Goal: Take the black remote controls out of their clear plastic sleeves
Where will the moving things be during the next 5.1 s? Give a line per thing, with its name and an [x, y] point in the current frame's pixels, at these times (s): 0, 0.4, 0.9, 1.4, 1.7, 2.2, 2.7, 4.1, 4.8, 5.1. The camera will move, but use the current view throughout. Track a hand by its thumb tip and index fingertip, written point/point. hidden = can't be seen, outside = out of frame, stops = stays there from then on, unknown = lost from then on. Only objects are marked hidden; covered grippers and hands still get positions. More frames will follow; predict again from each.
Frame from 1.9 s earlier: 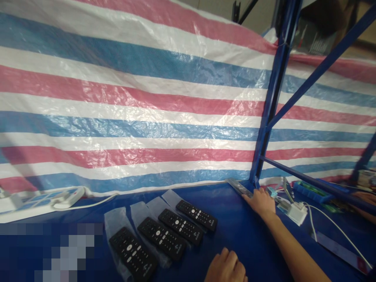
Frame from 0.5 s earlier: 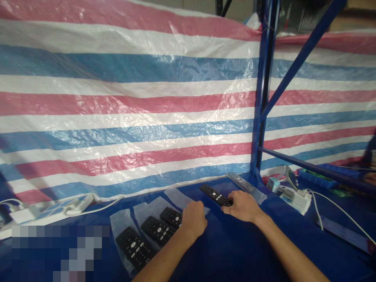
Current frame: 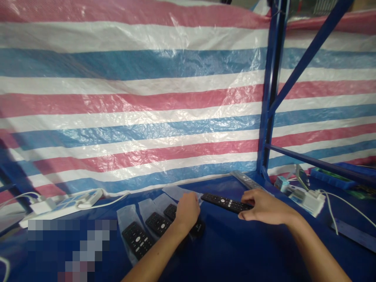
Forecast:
black remote control: [226, 204] [223, 209] [216, 207] [215, 207] [215, 207] [205, 204] [205, 204] [234, 187] stops
clear plastic sleeve: [180, 194] [181, 195] [179, 195] [192, 194] [192, 194] [203, 202] [203, 204] [238, 189] stops
black remote control: [174, 213] [174, 213] [174, 213] [174, 213] [174, 213] [174, 213] [174, 213] [168, 220] [198, 207] [199, 206]
clear plastic sleeve: [164, 203] [164, 203] [164, 203] [164, 203] [164, 203] [164, 203] [164, 203] [164, 203] [172, 209] [171, 206]
left hand: [193, 201]/[195, 204] [196, 205]/[200, 205] [192, 201]/[196, 200] [206, 207]/[212, 209] [204, 204]/[210, 209] [221, 218]/[229, 216] [216, 264]/[219, 253] [185, 240]/[189, 235] [191, 228]/[195, 232] [183, 226]/[192, 224]
right hand: [240, 214]/[246, 214] [236, 221]/[240, 217] [226, 217]/[231, 214] [216, 215]/[224, 216] [224, 216]/[224, 216] [227, 210]/[226, 214] [210, 208]/[218, 207] [196, 232]/[204, 228] [213, 216]/[221, 214] [214, 213]/[221, 213]

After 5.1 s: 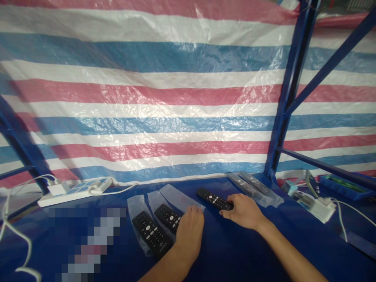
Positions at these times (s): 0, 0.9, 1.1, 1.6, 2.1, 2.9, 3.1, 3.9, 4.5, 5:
black remote control: [215, 201] [217, 213] [214, 214] [210, 213] [207, 208] [204, 208] [205, 208] [204, 211] [198, 209] [207, 199]
clear plastic sleeve: [180, 199] [178, 193] [176, 193] [172, 192] [173, 191] [171, 192] [175, 188] [185, 197] [200, 210] [204, 198]
left hand: [192, 219]/[200, 218] [186, 205]/[190, 210] [184, 207]/[188, 210] [184, 206]/[189, 207] [184, 200]/[189, 204] [181, 200]/[185, 202] [184, 202]/[190, 202] [199, 207]/[204, 215] [214, 254]/[221, 240] [182, 245]/[188, 239]
right hand: [222, 210]/[229, 211] [230, 224]/[239, 226] [225, 225]/[232, 225] [217, 222]/[225, 224] [215, 217]/[223, 220] [214, 217]/[219, 218] [212, 216]/[219, 218] [212, 219]/[212, 222] [224, 217]/[215, 207] [212, 208]/[218, 208]

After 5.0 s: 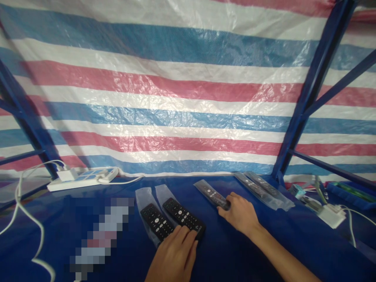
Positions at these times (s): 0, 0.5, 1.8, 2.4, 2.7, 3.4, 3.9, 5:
black remote control: [215, 197] [236, 185] [243, 188] stops
clear plastic sleeve: [213, 195] [236, 185] [247, 191] stops
black remote control: [184, 218] [184, 218] [209, 207] [213, 207] [228, 207] [220, 217] [217, 216] [210, 214]
clear plastic sleeve: [164, 195] [164, 195] [184, 204] [184, 199] [176, 191] [178, 193] [168, 193] [158, 193]
left hand: [193, 240]/[198, 234] [185, 238]/[187, 232] [191, 231]/[191, 230] [184, 222]/[190, 224] [186, 206]/[187, 212] [186, 208]/[190, 213] [186, 208]/[190, 209] [184, 207]/[189, 209]
right hand: [220, 205]/[226, 207] [232, 193]/[238, 193] [221, 221]/[225, 223] [221, 219]/[227, 222] [236, 223]/[248, 227] [232, 232]/[240, 231] [226, 230]/[234, 230] [216, 225]/[223, 225]

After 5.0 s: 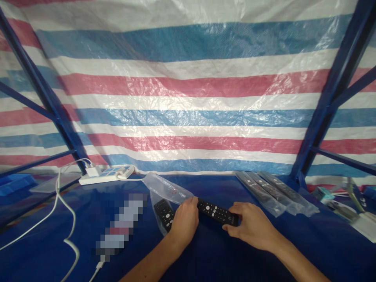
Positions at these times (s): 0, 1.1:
clear plastic sleeve: [169, 190] [187, 192]
left hand: [194, 205]/[198, 207] [202, 206]/[207, 213]
right hand: [225, 225]/[233, 226] [219, 224]/[220, 224]

